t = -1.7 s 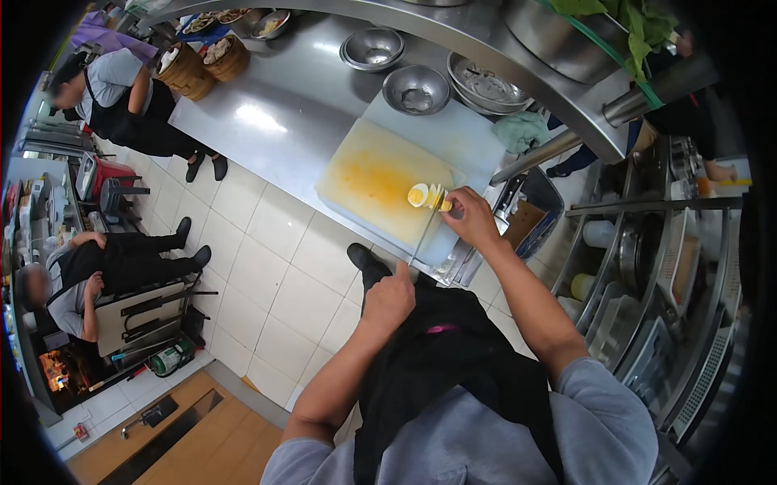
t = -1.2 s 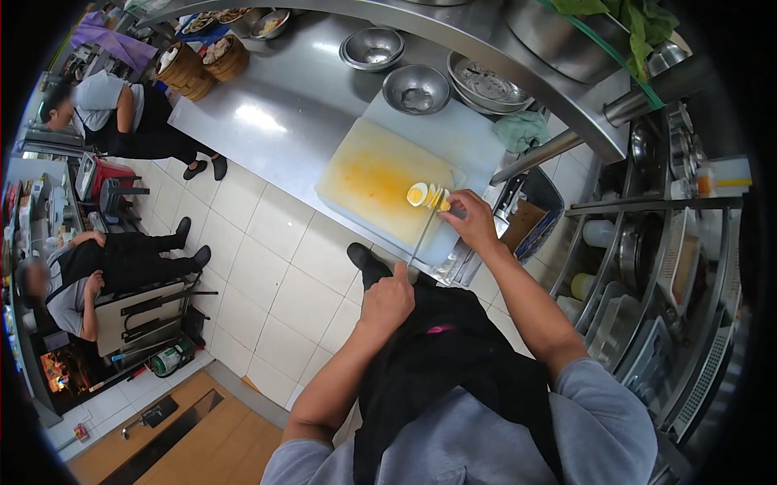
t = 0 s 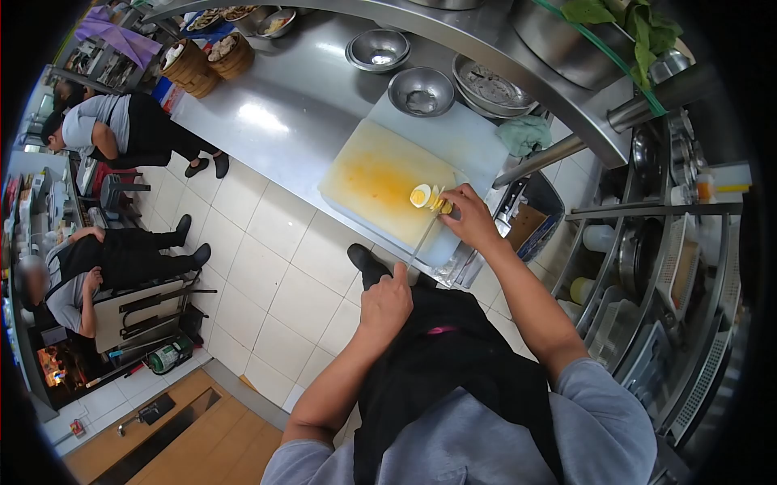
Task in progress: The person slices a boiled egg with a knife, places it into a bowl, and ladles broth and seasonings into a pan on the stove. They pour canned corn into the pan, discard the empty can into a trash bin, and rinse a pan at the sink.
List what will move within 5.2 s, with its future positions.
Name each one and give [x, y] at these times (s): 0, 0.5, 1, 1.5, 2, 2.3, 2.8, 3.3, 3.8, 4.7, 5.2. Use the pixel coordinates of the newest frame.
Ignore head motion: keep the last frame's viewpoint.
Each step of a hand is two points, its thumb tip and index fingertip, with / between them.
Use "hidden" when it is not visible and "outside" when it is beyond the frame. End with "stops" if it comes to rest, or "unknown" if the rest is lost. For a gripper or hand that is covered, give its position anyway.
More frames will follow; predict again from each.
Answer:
knife with orange handle: [419, 245] [421, 245] [424, 247] [425, 246] [422, 245] [423, 245] [422, 244] [384, 178] [365, 74] [388, 233] [412, 279]
left hand: [402, 283]/[397, 279] [406, 285]/[399, 276] [408, 284]/[402, 279] [411, 284]/[404, 275] [409, 285]/[401, 277] [411, 283]/[402, 276] [407, 281]/[400, 274] [395, 199]/[387, 194] [393, 99]/[369, 91] [377, 269]/[369, 268] [411, 304]/[416, 314]
right hand: [443, 218]/[443, 198] [449, 218]/[454, 199] [450, 216]/[454, 202] [449, 215]/[454, 204] [448, 215]/[453, 204] [449, 215]/[456, 203] [450, 214]/[455, 202] [451, 214]/[447, 186] [451, 216]/[439, 182] [451, 216]/[432, 188] [450, 217]/[430, 191]

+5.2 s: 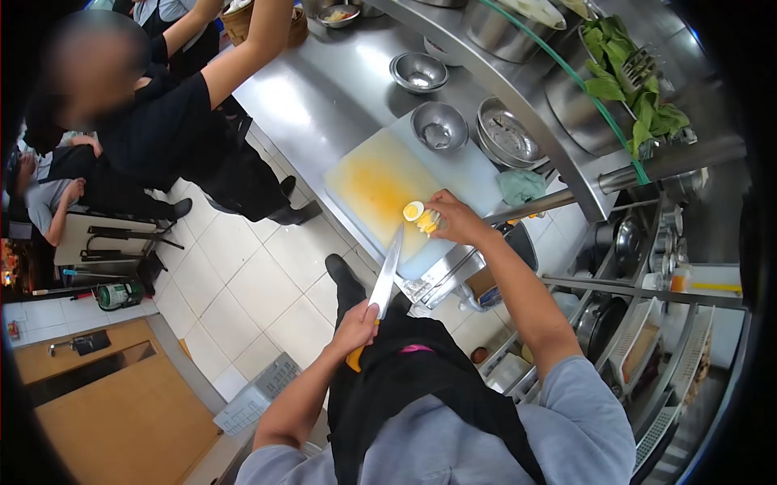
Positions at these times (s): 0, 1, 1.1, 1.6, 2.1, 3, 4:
knife with orange handle: [384, 284] [413, 277] [413, 275] [406, 188] [393, 144] [386, 244] [369, 236]
boiled egg half: [429, 222] [432, 218] [434, 216] [437, 135] [432, 126] stops
left hand: [376, 306]/[379, 318] [412, 287]/[414, 295] [412, 285]/[414, 293] [404, 195]/[406, 207] [390, 146]/[388, 159] [372, 276]/[367, 268] [355, 267]/[350, 258]
right hand: [435, 237]/[424, 209] [435, 233]/[431, 210] [436, 230]/[433, 207] [437, 151]/[440, 130] [431, 138]/[436, 129] [413, 214]/[425, 203] [423, 213]/[419, 204]

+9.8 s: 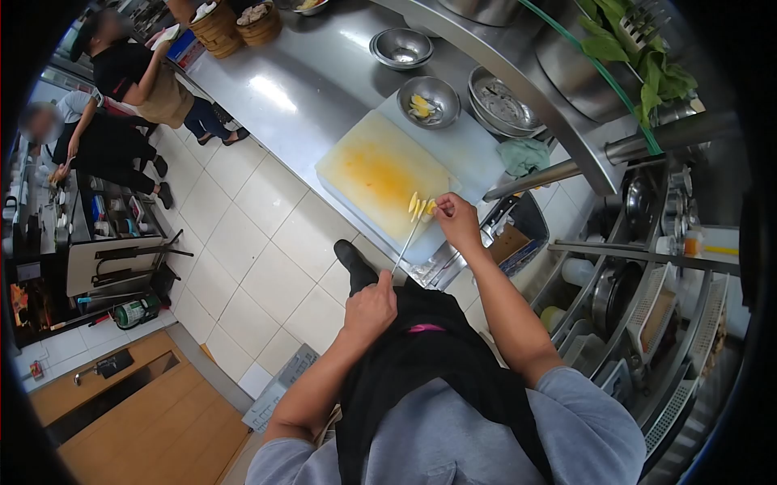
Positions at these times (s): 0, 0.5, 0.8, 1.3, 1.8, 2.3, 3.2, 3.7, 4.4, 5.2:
knife with orange handle: [404, 249] [405, 252] [404, 252] [407, 252] [412, 249] [411, 248] [410, 248] [410, 250] [410, 250] [376, 246]
left hand: [390, 289]/[384, 281] [390, 290]/[383, 284] [392, 288]/[387, 283] [395, 291]/[389, 285] [398, 292]/[393, 282] [397, 288]/[391, 280] [393, 289]/[388, 281] [397, 291]/[390, 283] [393, 291]/[388, 281] [366, 269]/[361, 277]
right hand: [436, 209]/[439, 203] [434, 210]/[438, 204] [434, 211]/[438, 204] [435, 210]/[439, 204] [436, 210]/[438, 205] [436, 210]/[438, 204] [438, 213]/[431, 196] [430, 219]/[437, 190] [423, 219]/[442, 190] [416, 216]/[435, 190]

